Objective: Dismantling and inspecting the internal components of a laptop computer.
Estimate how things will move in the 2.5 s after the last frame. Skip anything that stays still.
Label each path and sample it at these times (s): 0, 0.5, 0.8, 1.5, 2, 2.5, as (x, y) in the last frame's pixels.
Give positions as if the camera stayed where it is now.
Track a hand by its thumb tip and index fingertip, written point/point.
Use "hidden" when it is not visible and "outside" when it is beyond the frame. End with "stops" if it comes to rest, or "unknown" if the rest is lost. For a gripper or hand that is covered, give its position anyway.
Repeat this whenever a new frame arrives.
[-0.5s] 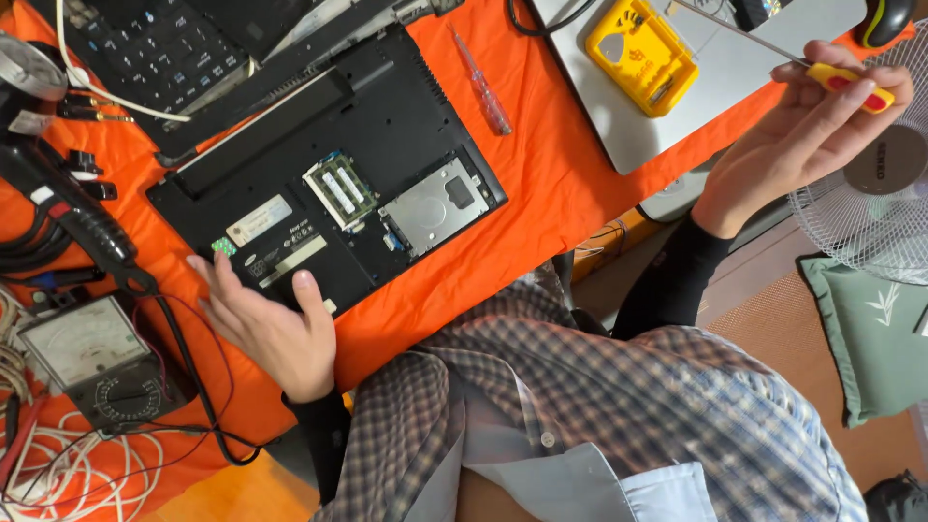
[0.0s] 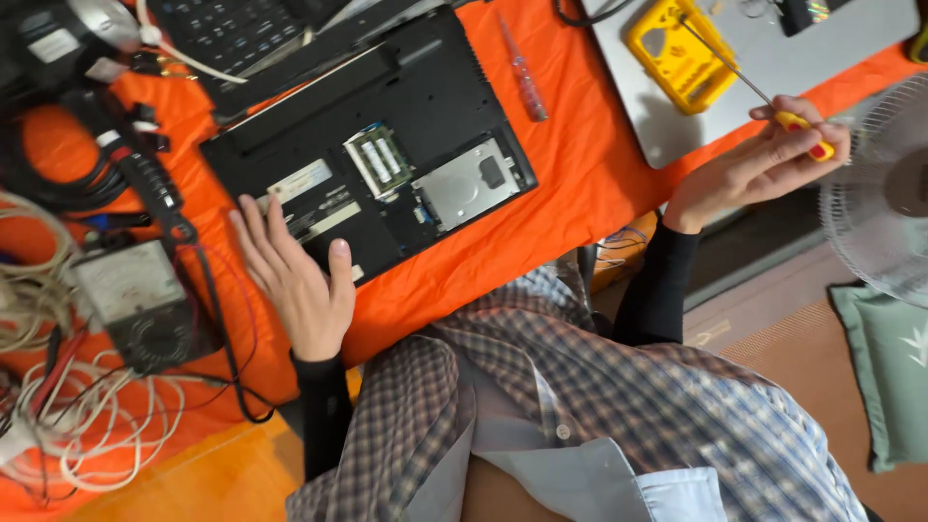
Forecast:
yellow-handled screwdriver: (776, 112) (755, 121) (753, 122) (760, 120) (761, 121) (699, 85)
right hand: (814, 140)/(810, 122) (792, 147)/(784, 132) (787, 146)/(783, 133) (792, 143)/(787, 129) (794, 148)/(790, 131) (681, 118)/(698, 81)

